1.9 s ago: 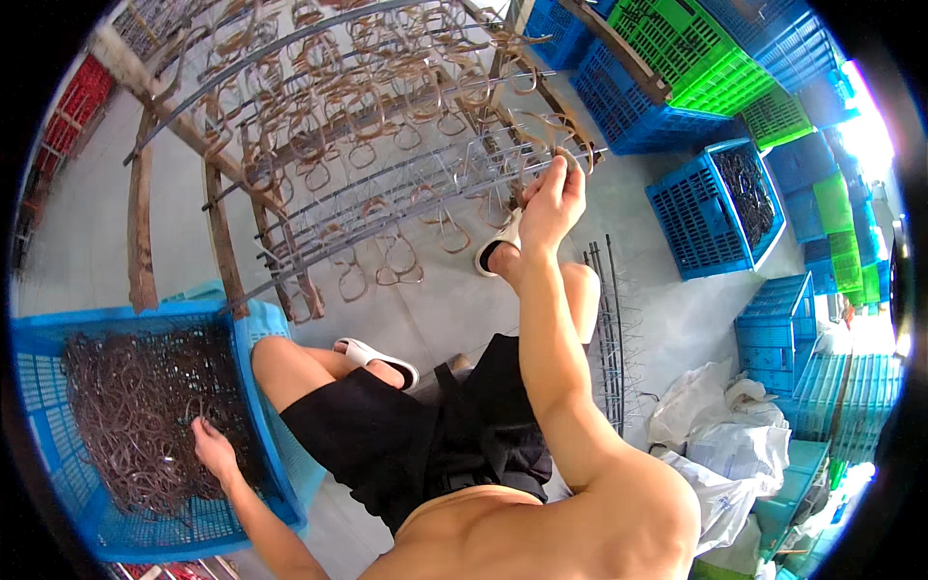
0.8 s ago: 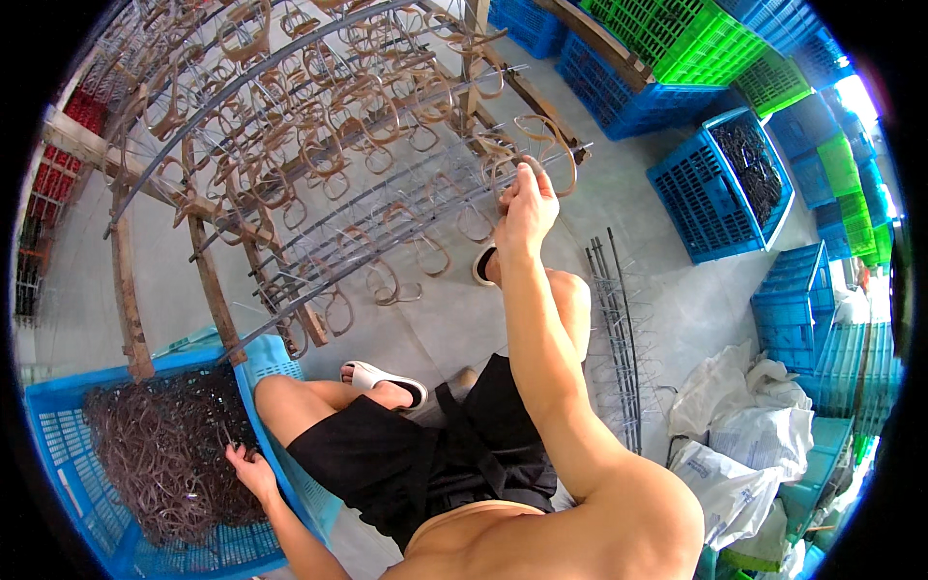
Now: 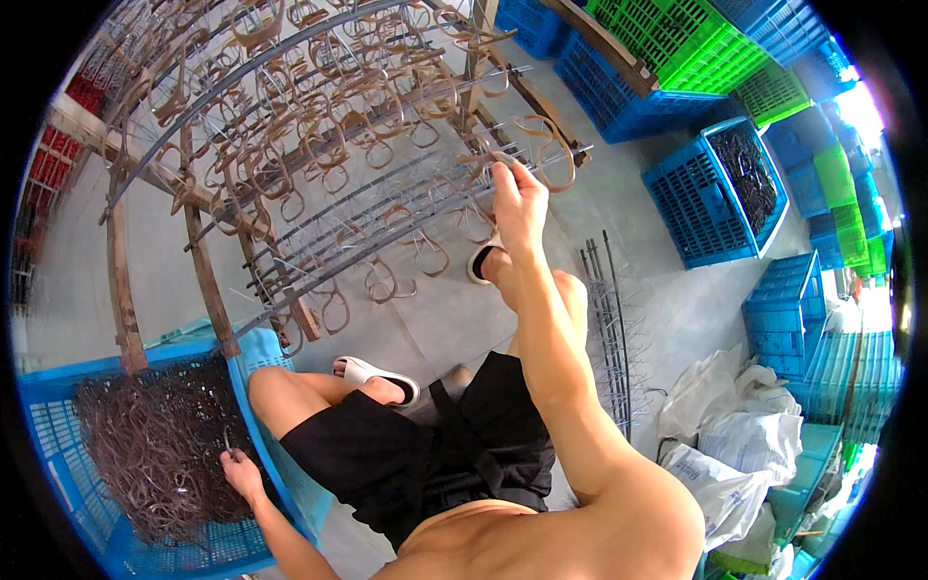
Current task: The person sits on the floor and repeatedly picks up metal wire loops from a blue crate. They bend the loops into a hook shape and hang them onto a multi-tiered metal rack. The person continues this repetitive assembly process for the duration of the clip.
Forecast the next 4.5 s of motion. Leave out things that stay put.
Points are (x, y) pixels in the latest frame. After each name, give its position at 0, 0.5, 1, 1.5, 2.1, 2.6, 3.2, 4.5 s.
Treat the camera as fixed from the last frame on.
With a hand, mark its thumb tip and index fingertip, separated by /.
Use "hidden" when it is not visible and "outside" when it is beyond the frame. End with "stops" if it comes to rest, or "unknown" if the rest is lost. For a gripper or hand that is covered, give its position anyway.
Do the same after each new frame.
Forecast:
brown eyeglass-shaped loop frame: (486, 162) (491, 163) (487, 164) (506, 166) stops
brown eyeglass-shaped loop frame: (228, 439) (209, 427) (212, 415) (318, 327) (455, 183) (443, 181) (443, 183) (452, 186)
brown eyeglass-shaped loop frame: hidden (220, 454) (230, 457) (316, 383) (266, 415) (274, 425) (297, 416) (383, 212)
left hand: (233, 449)/(231, 451) (196, 451)/(199, 445) (198, 451)/(198, 439) (320, 418)/(314, 397) (257, 434)/(234, 423) (270, 434)/(260, 420) (294, 436)/(293, 416) (247, 423)/(233, 418)
right hand: (501, 166)/(494, 169) (511, 165)/(504, 162) (509, 165)/(512, 166) (339, 377)/(339, 368) (469, 179)/(460, 193) (464, 180)/(458, 198) (445, 183)/(448, 198) (408, 215)/(402, 228)

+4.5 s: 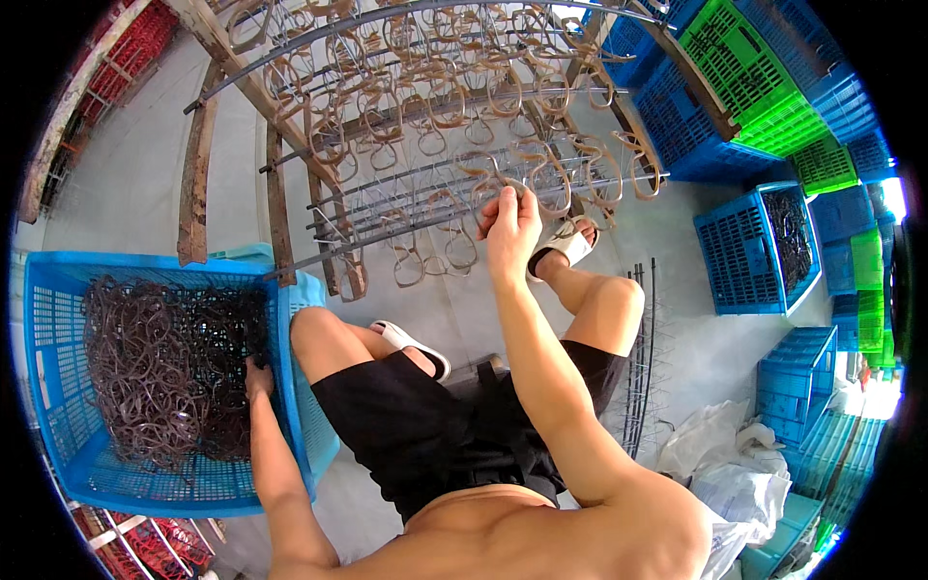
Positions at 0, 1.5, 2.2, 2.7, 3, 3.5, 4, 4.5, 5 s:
brown eyeglass-shaped loop frame: (490, 181) (466, 180) (471, 186) (478, 193) stops
brown eyeglass-shaped loop frame: hidden hidden (253, 395) (251, 380) (283, 348) (427, 198) (408, 196) (387, 204) (389, 214)
brown eyeglass-shaped loop frame: hidden hidden hidden hidden hidden hidden (266, 373) (266, 367) (260, 338)
left hand: (266, 365)/(252, 357) (265, 397)/(251, 414) (261, 394)/(251, 399) (242, 385)/(243, 380) (314, 386)/(315, 378) (257, 374)/(255, 371) (259, 371)/(263, 370) (259, 365)/(263, 365) (256, 376)/(269, 368)
right hand: (511, 190)/(501, 201) (480, 181)/(470, 201) (487, 179)/(481, 198) (452, 251)/(474, 232) (329, 353)/(322, 349) (456, 201)/(452, 201) (440, 194)/(432, 195) (410, 200)/(406, 209) (415, 223)/(430, 218)

